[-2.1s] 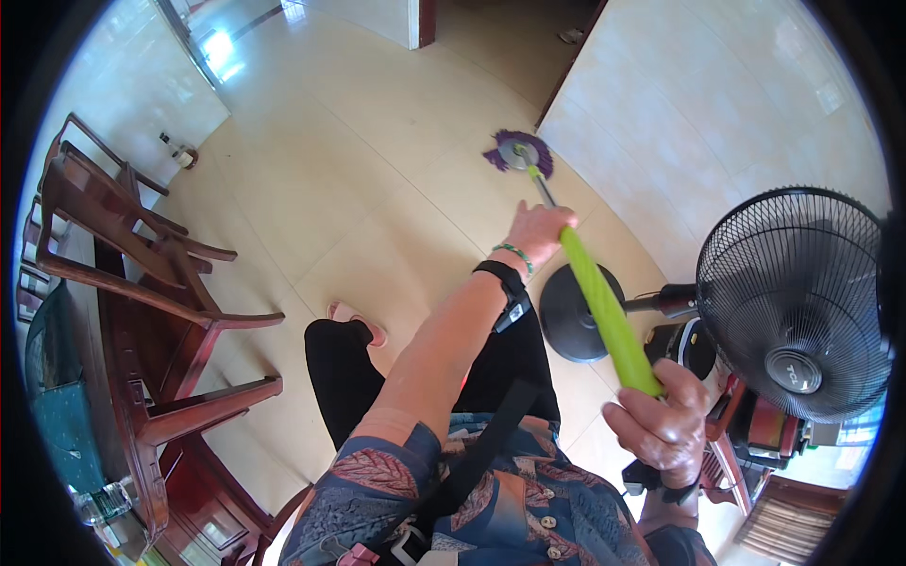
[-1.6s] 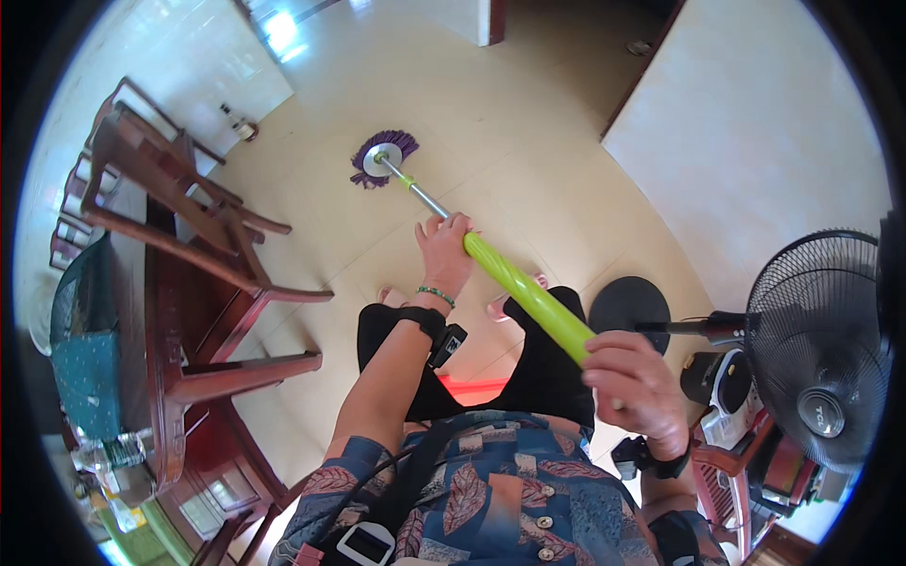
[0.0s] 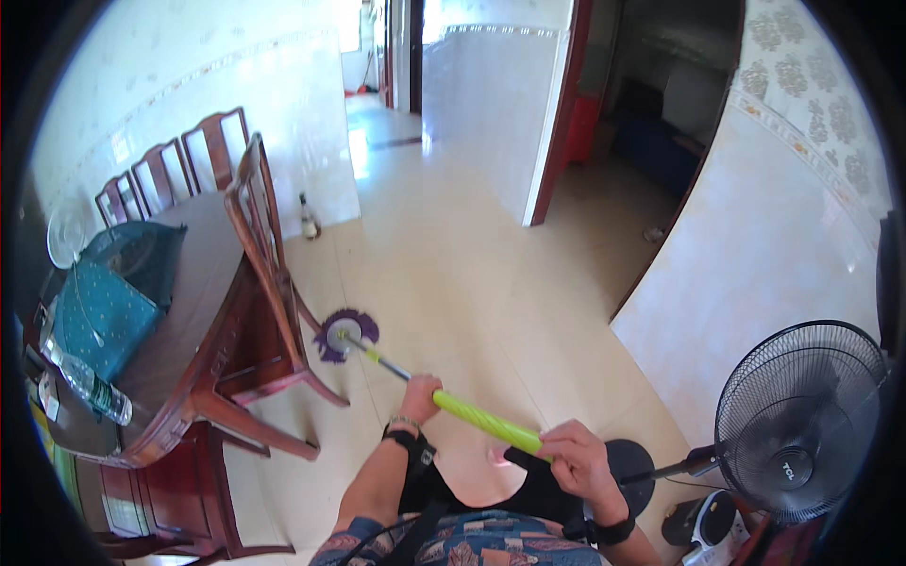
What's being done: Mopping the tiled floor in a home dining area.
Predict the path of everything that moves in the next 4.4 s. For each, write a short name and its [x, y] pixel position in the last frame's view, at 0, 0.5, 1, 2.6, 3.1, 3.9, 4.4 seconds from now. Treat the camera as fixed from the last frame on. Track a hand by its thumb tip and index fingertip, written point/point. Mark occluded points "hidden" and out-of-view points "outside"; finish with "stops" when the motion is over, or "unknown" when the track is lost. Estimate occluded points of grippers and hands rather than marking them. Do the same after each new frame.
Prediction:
spin mop with green handle and purple head: [402, 375] [409, 397] [399, 390] [474, 416] [451, 373] [476, 401] [446, 349]
left hand: [442, 395]/[439, 394] [454, 422]/[451, 420] [445, 408]/[437, 407] [523, 436]/[515, 434] [464, 381]/[460, 357] [579, 450]/[584, 425] [527, 404]/[515, 383]
right hand: [555, 456]/[538, 451] [611, 475]/[597, 472] [574, 462]/[558, 459] [721, 556]/[715, 547] [566, 439]/[552, 446] [635, 495]/[618, 493] [548, 402]/[529, 420]

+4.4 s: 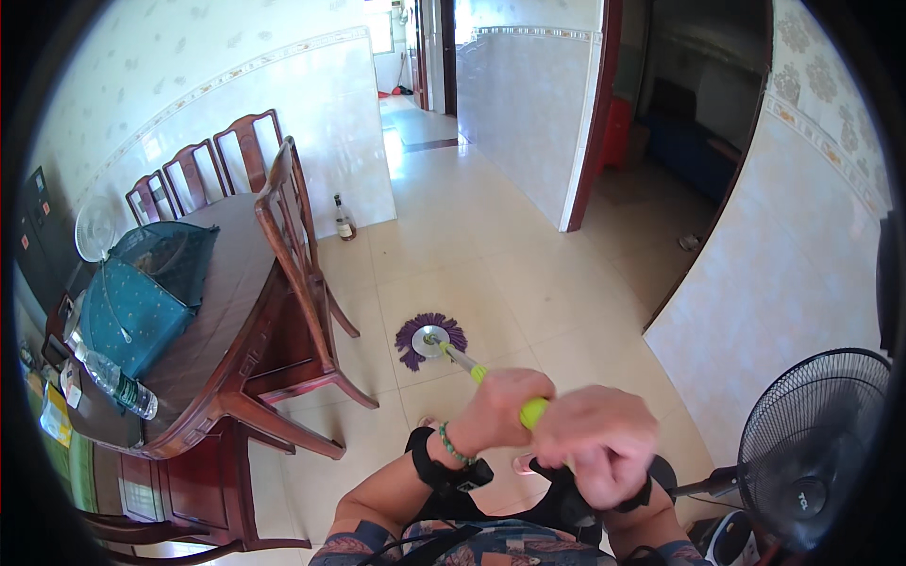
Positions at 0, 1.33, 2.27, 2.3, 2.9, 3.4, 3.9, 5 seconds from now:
spin mop with green handle and purple head: [473, 368] [503, 410] [468, 366] [473, 368] [504, 411] [455, 365] [475, 388] [405, 414]
left hand: [553, 423]/[541, 402] [585, 492]/[592, 475] [529, 425]/[526, 408] [540, 430]/[537, 411] [601, 467]/[615, 436] [510, 379]/[500, 378] [541, 404]/[530, 401] [481, 424]/[468, 422]
right hand: [569, 432]/[548, 449] outside/[622, 538] [519, 449]/[513, 445] [534, 453]/[528, 448] [696, 524]/[703, 506] [577, 450]/[550, 449] [656, 483]/[620, 470] [617, 492]/[590, 484]

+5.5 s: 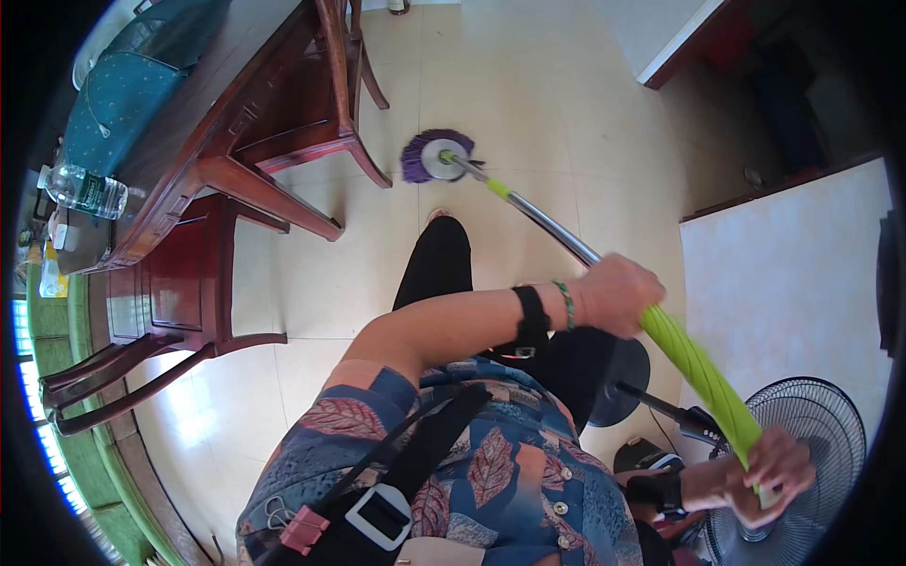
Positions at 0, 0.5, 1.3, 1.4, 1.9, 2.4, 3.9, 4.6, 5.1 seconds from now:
spin mop with green handle and purple head: [572, 243] [649, 233] [580, 152] [552, 138] [466, 140] [568, 236] [507, 202] [522, 219] [470, 169]
left hand: [642, 318]/[639, 304] [668, 291]/[671, 284] [589, 196]/[593, 191] [561, 182]/[566, 176] [484, 184]/[489, 177] [604, 301]/[615, 292] [565, 245]/[568, 241] [569, 257]/[572, 253] [523, 195]/[528, 192]
right hand: [786, 492]/[782, 487] [738, 448]/[740, 434] [648, 296]/[642, 278] [613, 277]/[607, 263] [530, 275]/[515, 268] [738, 428]/[732, 415] [766, 433]/[756, 422] [762, 427]/[759, 421] [734, 330]/[718, 323]

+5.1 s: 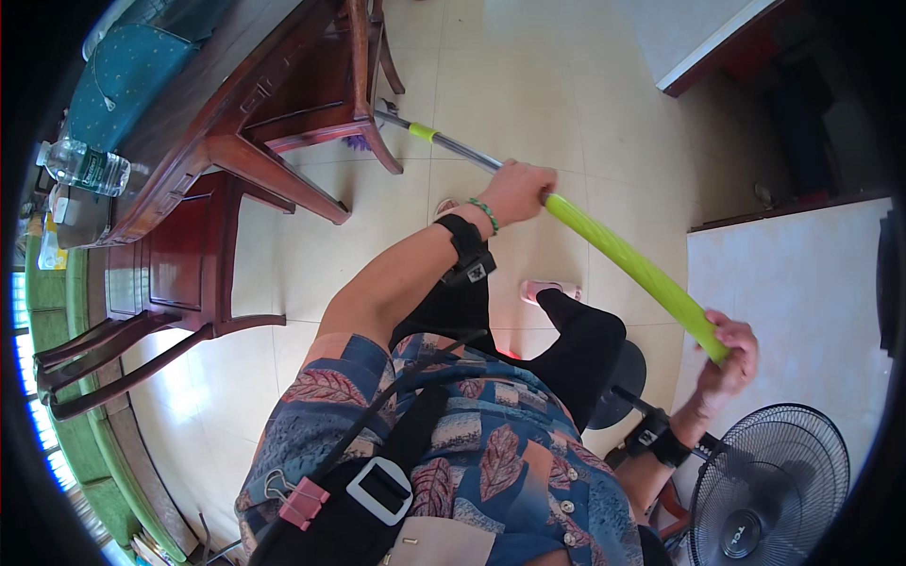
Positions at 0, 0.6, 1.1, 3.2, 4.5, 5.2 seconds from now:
spin mop with green handle and purple head: [490, 164] [589, 295] [596, 202] [671, 389] [667, 291] [589, 156]
left hand: [540, 195]/[545, 192] [610, 360]/[617, 357] [576, 230]/[586, 229] [662, 442]/[665, 441] [637, 325]/[637, 325] [561, 196]/[568, 196]
right hand: [739, 352]/[724, 343] outside [717, 428]/[711, 424] unknown

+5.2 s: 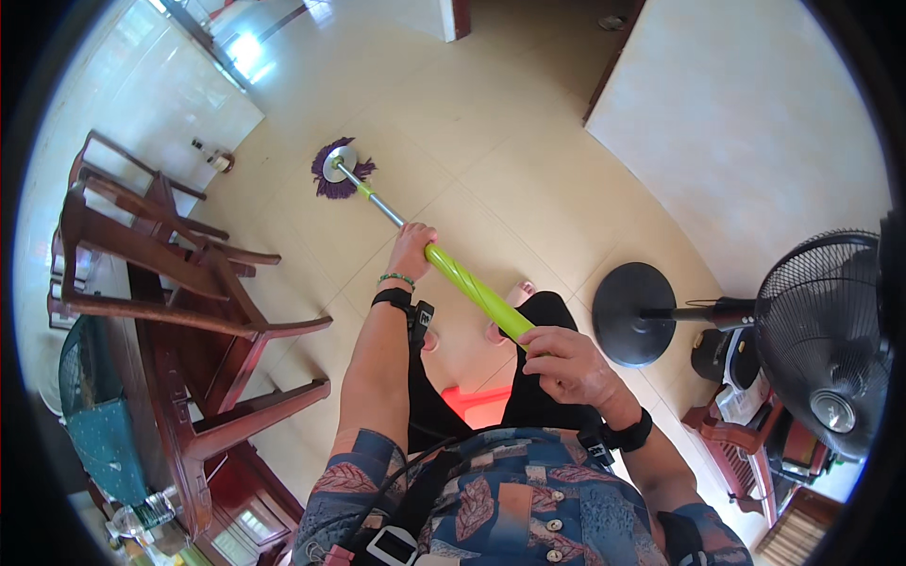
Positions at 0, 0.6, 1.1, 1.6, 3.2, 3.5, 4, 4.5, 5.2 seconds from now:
spin mop with green handle and purple head: [396, 221] [446, 321] [496, 363] [421, 328] [407, 326] [307, 283] [275, 248] [355, 269] [517, 367]
left hand: [430, 249]/[433, 245] [500, 340]/[503, 337] [580, 383]/[579, 377] [508, 337]/[512, 316] [502, 338]/[497, 328] [388, 272]/[382, 267] [322, 258]/[322, 251] [422, 284]/[423, 276] [630, 405]/[628, 390]
right hand: [545, 368]/[532, 367] [645, 440]/[635, 424] [790, 481]/[783, 464] [707, 425]/[684, 422] [654, 422]/[638, 414] [444, 351]/[416, 346] [355, 303]/[337, 298] [518, 329]/[497, 321] [813, 493]/[811, 465]

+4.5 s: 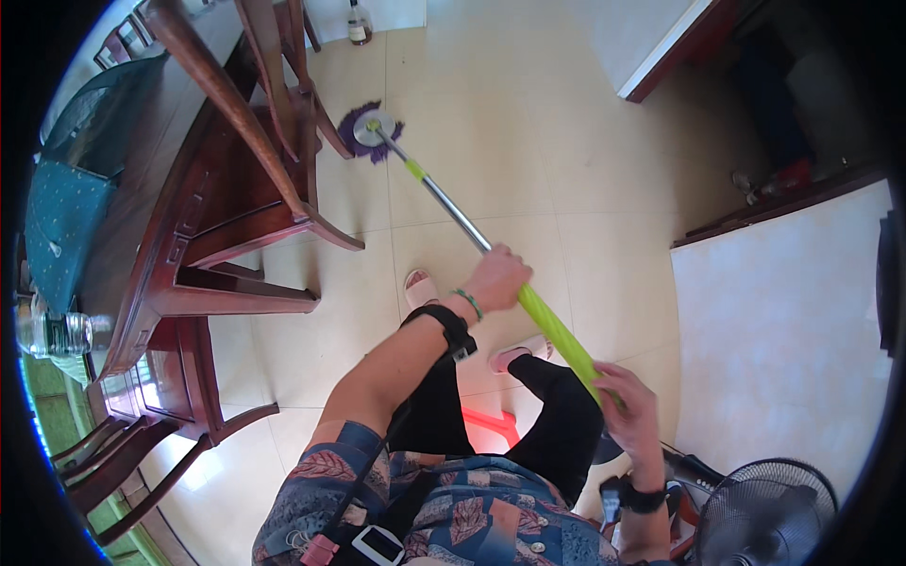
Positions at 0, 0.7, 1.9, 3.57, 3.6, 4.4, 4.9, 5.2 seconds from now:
spin mop with green handle and purple head: [476, 238] [583, 426] [546, 370] [519, 342] [520, 348] [525, 390] [469, 288] [480, 319]
left hand: [510, 291]/[516, 285] [624, 494]/[629, 483] [572, 392]/[581, 386] [533, 331]/[529, 326] [537, 338]/[533, 333] [580, 396]/[586, 394] [518, 279]/[524, 275] [522, 308]/[527, 307]
right hand: [601, 396]/[597, 382] outside [672, 540]/[674, 535] outside/[632, 565] outside outside [661, 551]/[635, 526] outside/[634, 550]

